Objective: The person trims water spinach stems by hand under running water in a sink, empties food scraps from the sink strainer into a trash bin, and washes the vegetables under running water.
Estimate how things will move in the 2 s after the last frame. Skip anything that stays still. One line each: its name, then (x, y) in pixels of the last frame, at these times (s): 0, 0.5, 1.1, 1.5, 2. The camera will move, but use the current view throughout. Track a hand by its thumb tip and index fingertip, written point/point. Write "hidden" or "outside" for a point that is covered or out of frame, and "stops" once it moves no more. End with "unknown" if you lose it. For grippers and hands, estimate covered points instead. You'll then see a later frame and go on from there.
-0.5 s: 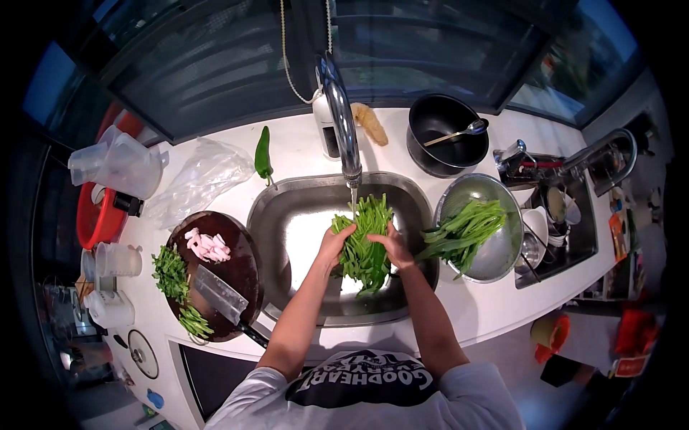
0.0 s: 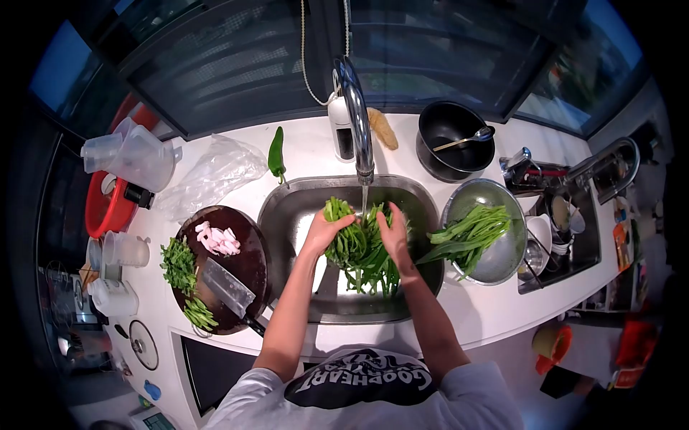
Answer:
bunch of water spinach: (344, 234) (365, 234) (416, 207) (480, 231) (473, 238)
left hand: (352, 216)/(351, 210) (380, 207)/(374, 192) (375, 241)/(377, 241) (368, 224)/(370, 219) (384, 233)/(368, 221)
right hand: (376, 217)/(392, 205) (361, 224)/(363, 205) (418, 183)/(424, 175) (521, 190)/(518, 190) (503, 219)/(520, 217)

